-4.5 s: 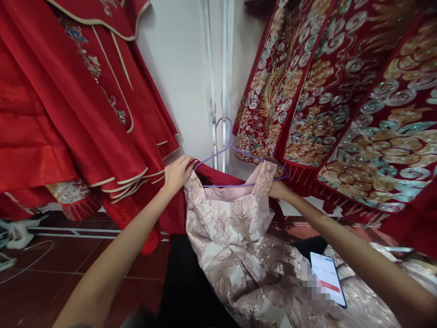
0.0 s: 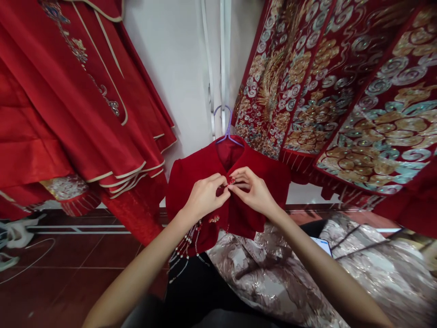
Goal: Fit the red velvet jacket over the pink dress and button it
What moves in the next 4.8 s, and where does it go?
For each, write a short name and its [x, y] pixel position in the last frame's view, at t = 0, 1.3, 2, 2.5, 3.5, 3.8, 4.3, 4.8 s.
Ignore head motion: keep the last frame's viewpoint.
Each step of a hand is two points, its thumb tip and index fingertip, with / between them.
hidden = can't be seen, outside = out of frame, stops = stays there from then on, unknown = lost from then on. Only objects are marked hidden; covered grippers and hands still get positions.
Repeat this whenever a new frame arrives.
left hand: [228, 189]/[227, 191] [216, 206]/[218, 198] [210, 206]/[204, 198] [206, 202]/[204, 197] [203, 231]/[202, 220] [207, 235]/[205, 229] [206, 236]/[207, 228] [213, 235]/[212, 230]
right hand: [230, 187]/[232, 178] [264, 228]/[257, 220] [215, 206]/[211, 201] [210, 200]/[206, 197] [230, 215]/[227, 216] [224, 231]/[224, 220] [227, 231]/[225, 227] [217, 233]/[216, 229]

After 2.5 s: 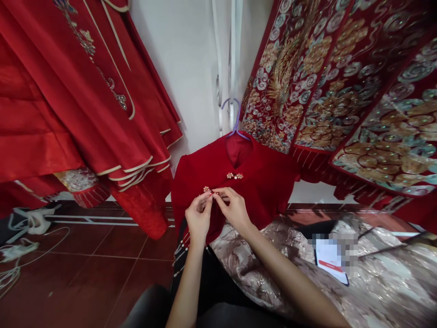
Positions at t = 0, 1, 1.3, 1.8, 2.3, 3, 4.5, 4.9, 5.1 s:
left hand: [212, 198]/[210, 193] [208, 226]/[208, 216] [213, 230]/[211, 225] [211, 232]/[213, 224] [218, 231]/[217, 226] [216, 229]/[215, 225] [211, 204]/[211, 201] [212, 195]/[212, 193] [216, 193]/[217, 193]
right hand: [216, 196]/[212, 193] [235, 211]/[233, 213] [229, 227]/[229, 216] [232, 228]/[231, 224] [222, 229]/[222, 225] [218, 224]/[217, 223] [233, 238]/[230, 233] stops

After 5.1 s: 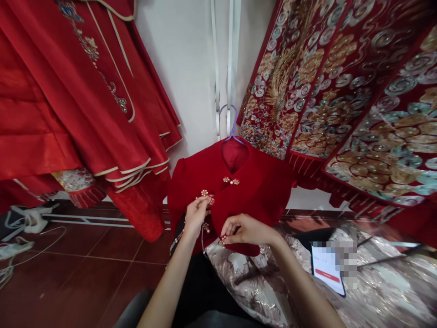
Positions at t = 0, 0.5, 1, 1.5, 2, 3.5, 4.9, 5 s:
red velvet jacket: [231, 195] [232, 196] [233, 196] [231, 162] [237, 167] [181, 214] stops
pink brocade dress: [256, 278] [256, 278] [256, 278] [256, 278] [246, 255] [246, 247] stops
left hand: [211, 196]/[213, 197] [233, 184]/[234, 180] [232, 181]/[235, 182] [197, 160]/[198, 168] [193, 173]/[189, 160] [195, 167]/[199, 169] [192, 168]/[195, 172] [192, 168]/[194, 172]
right hand: [225, 244]/[223, 238] [238, 252]/[232, 247] [242, 177]/[244, 169] [248, 187]/[262, 169] [269, 165]/[283, 161] [279, 211]/[278, 214] [289, 186]/[291, 176] [293, 189]/[296, 179]

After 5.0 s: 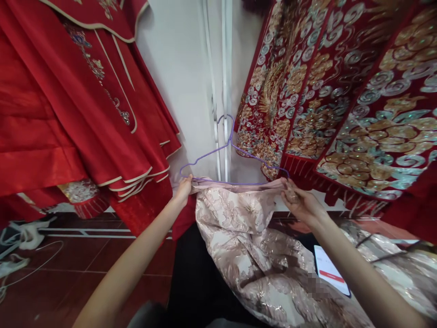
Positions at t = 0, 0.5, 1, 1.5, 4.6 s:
red velvet jacket: [184, 220] [184, 220] [184, 220] [184, 220] [183, 207]
pink brocade dress: [247, 251] [247, 248] [250, 250] [245, 245] [243, 240]
left hand: [193, 174]/[196, 178] [195, 176]/[197, 180] [191, 174]/[193, 175] [182, 173]/[182, 170] [192, 178]/[190, 173]
right hand: [290, 190]/[293, 181] [288, 179]/[292, 173] [269, 169]/[272, 164] [268, 162]/[269, 164] [277, 181]/[275, 179]

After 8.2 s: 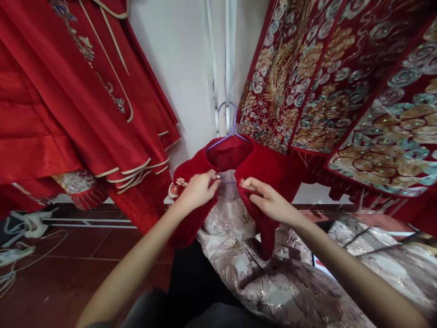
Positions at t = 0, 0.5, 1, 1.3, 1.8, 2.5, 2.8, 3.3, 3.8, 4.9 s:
red velvet jacket: [236, 182] [235, 187] [235, 192] stops
left hand: [219, 182]/[216, 186] [228, 187]/[221, 188] [227, 187]/[229, 181] [230, 188]/[233, 183] [233, 185]/[234, 185] [223, 183]/[233, 180] [220, 185]/[235, 183] [217, 191]/[233, 187] [216, 211]/[214, 207] [205, 200]/[202, 191]
right hand: [248, 200]/[243, 197] [254, 194]/[250, 175] [238, 184]/[235, 180] [239, 179]/[235, 175] [235, 179]/[236, 174] [243, 207]/[244, 183] [241, 208]/[243, 186] [227, 222]/[226, 207] [217, 217]/[223, 210] [211, 195]/[214, 194]

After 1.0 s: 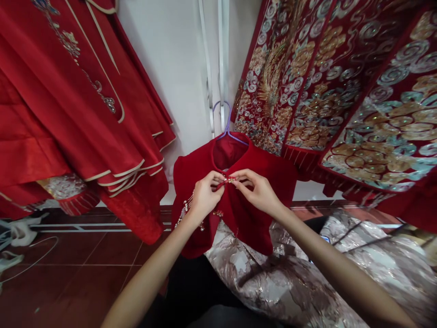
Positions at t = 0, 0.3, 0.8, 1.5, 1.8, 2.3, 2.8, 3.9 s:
left hand: [224, 186]/[225, 180] [227, 187]/[230, 182] [230, 184]/[231, 184] [219, 182]/[230, 179] [217, 184]/[232, 182] [214, 190]/[230, 186] [213, 211]/[211, 207] [202, 200]/[199, 191]
right hand: [235, 183]/[231, 179] [236, 178]/[231, 174] [232, 179]/[232, 173] [240, 206]/[241, 182] [238, 207]/[240, 185] [225, 222]/[223, 206] [215, 217]/[220, 210] [208, 195]/[210, 194]

